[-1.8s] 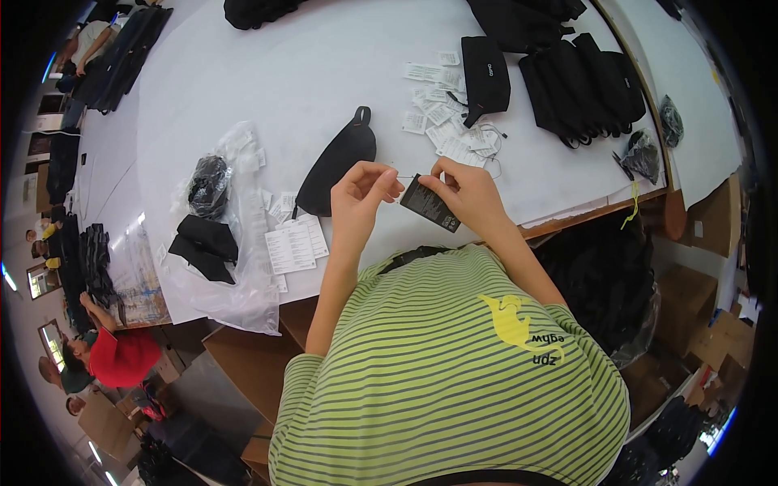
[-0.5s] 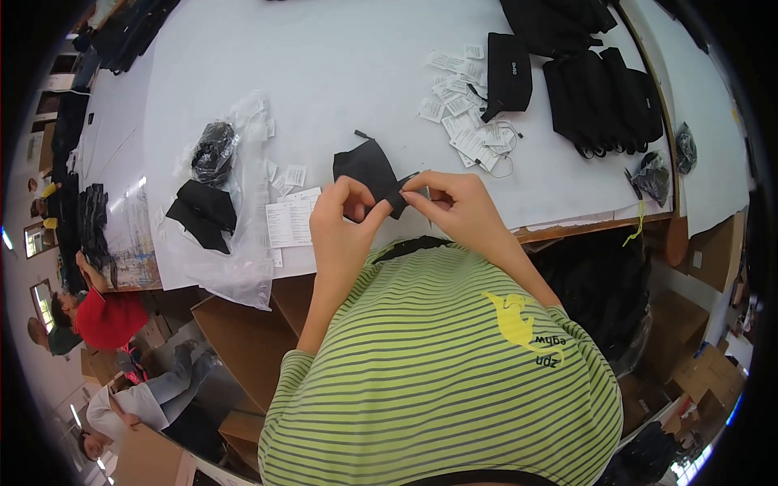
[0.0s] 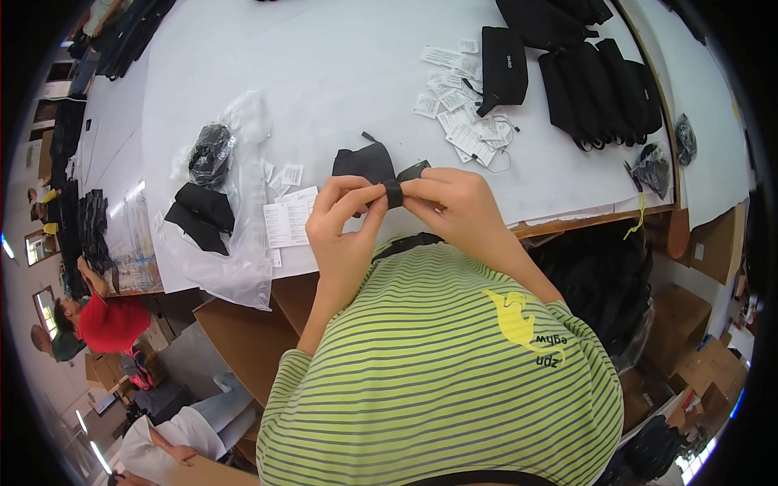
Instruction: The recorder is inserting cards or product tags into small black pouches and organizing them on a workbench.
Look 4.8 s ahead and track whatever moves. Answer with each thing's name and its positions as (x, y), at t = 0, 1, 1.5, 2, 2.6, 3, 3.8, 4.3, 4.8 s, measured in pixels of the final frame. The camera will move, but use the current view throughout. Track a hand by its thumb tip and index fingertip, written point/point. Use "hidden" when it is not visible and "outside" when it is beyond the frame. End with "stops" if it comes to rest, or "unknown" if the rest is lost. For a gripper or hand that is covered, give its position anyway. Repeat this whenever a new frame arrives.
black zip pouch: (365, 165) (389, 172) (394, 176) (413, 201) (416, 199) (440, 208) (398, 213) (377, 205) (362, 204)
black hang tag with string: (415, 171) (437, 190) (424, 222) (445, 148) (464, 153) (475, 178) (491, 221) (551, 233) (532, 147)
left hand: (384, 198)/(378, 188) (409, 205)/(405, 199) (413, 203)/(409, 201) (391, 184)/(403, 172) (398, 203)/(393, 189) (416, 216)/(414, 201) (381, 221)/(383, 210) (360, 212)/(353, 200) (351, 205)/(340, 198)
right hand: (406, 201)/(405, 190) (432, 181)/(433, 184) (421, 192)/(430, 191) (497, 154)/(492, 167) (516, 143)/(514, 157) (503, 150)/(488, 150) (482, 207)/(457, 179) (526, 227)/(503, 179) (544, 168)/(541, 164)

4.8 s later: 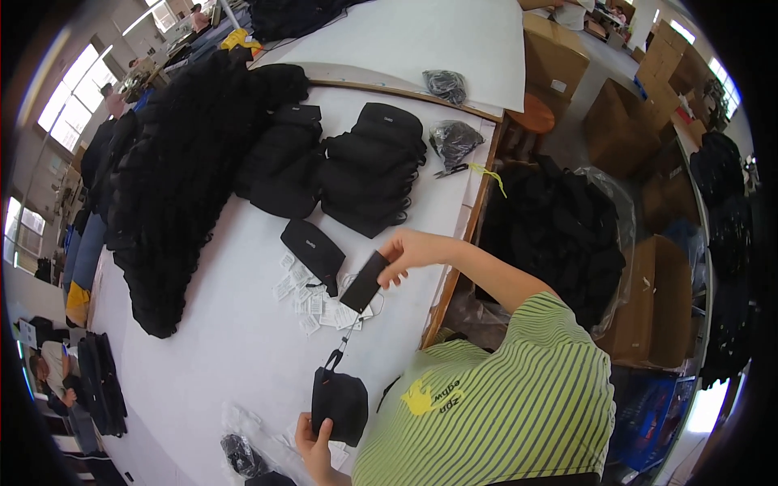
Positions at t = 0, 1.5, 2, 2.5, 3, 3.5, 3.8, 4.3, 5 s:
black zip pouch: (339, 406) (369, 369) (377, 359) (307, 342) (288, 358) (311, 356) (318, 359) (287, 372) (291, 355)
small white sachet: hidden hidden (307, 323) (275, 369) hidden hidden hidden hidden hidden
left hand: (329, 416)/(320, 417) (371, 380)/(362, 373) (313, 323)/(300, 315) (292, 360)/(270, 351) (295, 359)/(287, 349) (325, 359)/(315, 350) (332, 362)/(325, 351) (281, 370)/(286, 360) (287, 370)/(290, 349)
right hand: (383, 283)/(382, 280) (379, 367)/(393, 350) (401, 355)/(399, 337) (344, 344)/(342, 331) (324, 328)/(344, 339) (314, 324)/(298, 307) (313, 317)/(306, 308) (339, 384)/(333, 380) (341, 371)/(320, 348)

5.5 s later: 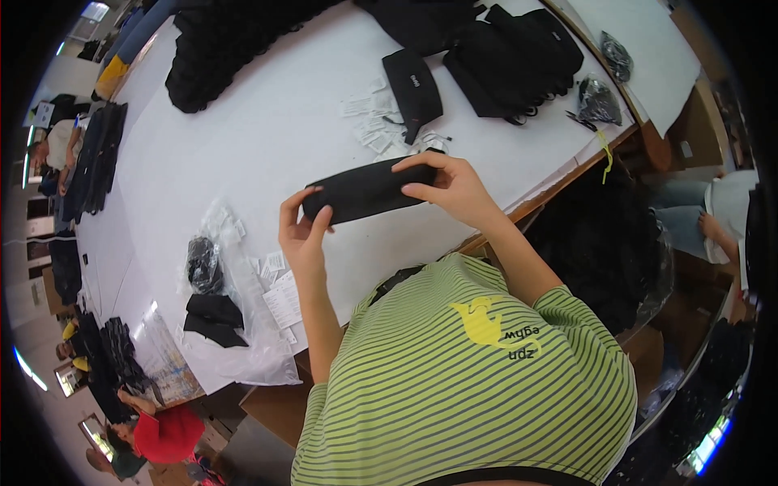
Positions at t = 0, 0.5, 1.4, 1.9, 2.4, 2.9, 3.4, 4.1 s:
black zip pouch: (370, 190) (548, 3) hidden hidden hidden hidden hidden hidden
black zip pouch with logo: (412, 89) (412, 89) (438, 84) outside hidden hidden hidden hidden
black zip pouch: hidden (400, 24) (400, 24) (400, 24) (399, 22) (400, 11) outside hidden
left hand: (325, 208)/(305, 192) (282, 247)/(282, 240) (302, 289)/(269, 290) (301, 287)/(270, 286) (300, 287)/(270, 285) (302, 288)/(272, 286) stops
right hand: (407, 191)/(399, 174) (562, 30)/(569, 28) (447, 81)/(431, 86) (577, 11)/outside (439, 32)/(438, 5) (421, 2)/(400, 8) (573, 16)/(577, 8) (423, 41)/(415, 15)

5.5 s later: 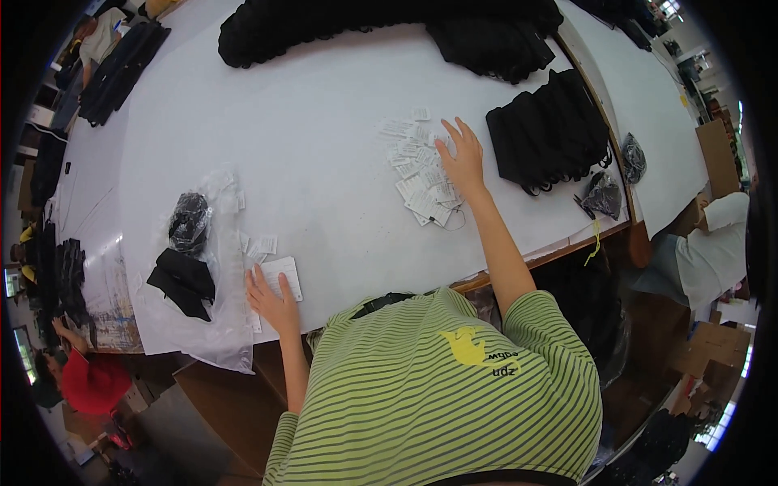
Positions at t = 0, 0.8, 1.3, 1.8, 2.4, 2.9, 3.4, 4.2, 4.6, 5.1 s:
bunch of black pouches: hidden hidden hidden hidden hidden hidden (541, 309) (314, 144) (284, 161) (293, 161)
left hand: (282, 275)/(256, 265) (271, 271)/(248, 261) (263, 270)/(241, 257) (262, 280)/(242, 266) (275, 282)/(253, 270) (285, 281)/(259, 272) (286, 282)/(262, 273) (285, 294)/(257, 283) (281, 296)/(252, 289) (265, 295)/(255, 295)
right hand: (434, 145)/(438, 125) (581, 288)/(595, 287) (476, 289)/(494, 297) (489, 291)/(493, 298) (505, 304)/(529, 306) (492, 248)/(509, 250) (547, 306)/(553, 308) (317, 128)/(318, 128) (307, 152)/(332, 120) (411, 203)/(414, 197)

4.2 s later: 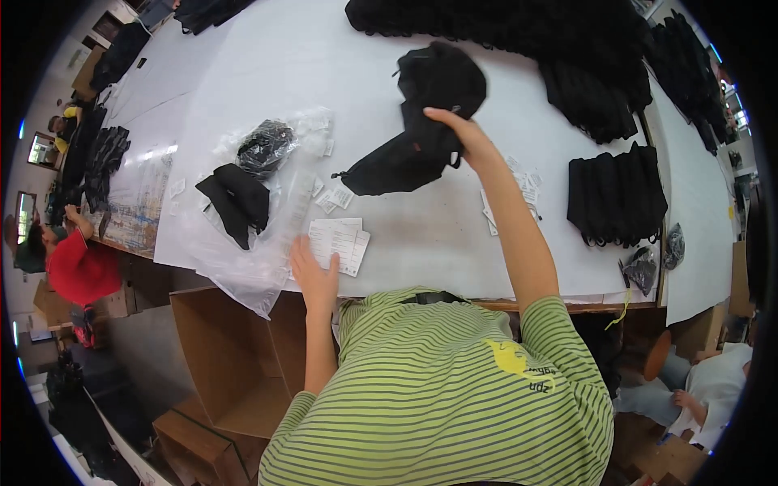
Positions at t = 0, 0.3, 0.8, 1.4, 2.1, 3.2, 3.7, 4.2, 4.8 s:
bunch of black pouches: (423, 122) (375, 130) (385, 133) stops
black and white hang tag: (326, 242) (326, 242) (316, 246) (353, 234) (378, 237) (433, 250) (436, 273) (437, 246) (470, 254)
thin black tag string: hidden hidden hidden (523, 220) (525, 221) (471, 249) (455, 259) (452, 245) (449, 240)
black zip pouch with logo: hidden (396, 119) (399, 125) (399, 125) (399, 125) (399, 125) (399, 125) (399, 125) (431, 187)
left hand: (333, 254)/(309, 234) (327, 255)/(300, 238) (315, 247)/(304, 244) (370, 235)/(354, 222) (394, 242)/(384, 227) (441, 249)/(443, 237) (440, 253)/(444, 254) (396, 193)/(388, 186) (437, 237)/(438, 227)
right hand: (433, 108)/(428, 110) (403, 129)/(430, 111) (483, 209)/(487, 205) (533, 231)/(538, 232) (532, 229)/(533, 225) (459, 246)/(464, 241) (455, 264)/(459, 258) (450, 251)/(451, 254) (450, 244)/(449, 239)

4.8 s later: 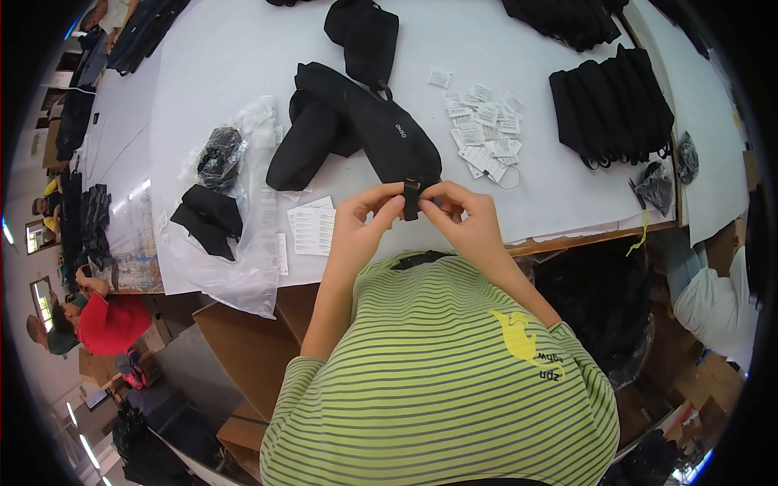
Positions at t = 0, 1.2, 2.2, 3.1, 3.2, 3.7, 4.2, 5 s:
black and white hang tag: (450, 211) hidden (480, 234) (476, 228) (488, 223) (531, 255) hidden hidden
thin black tag string: (423, 200) (441, 217) (427, 232) (482, 216) (489, 214) (523, 203) hidden hidden
black zip pouch with logo: (395, 143) (412, 160) (431, 163) (443, 158) (443, 153) (411, 188) (460, 250) (441, 246)
left hand: (407, 202)/(408, 189) (429, 220)/(428, 214) (433, 240)/(423, 221) (411, 186)/(420, 177) (406, 182)/(417, 170) (412, 199)/(415, 190) (437, 260)/(441, 242) (438, 265)/(443, 254)
right hand: (425, 205)/(424, 199) (456, 208)/(448, 198) (437, 241)/(438, 230) (442, 227)/(444, 211) (457, 224)/(458, 209) (531, 213)/(533, 198) (499, 205)/(495, 199) (462, 246)/(461, 239)

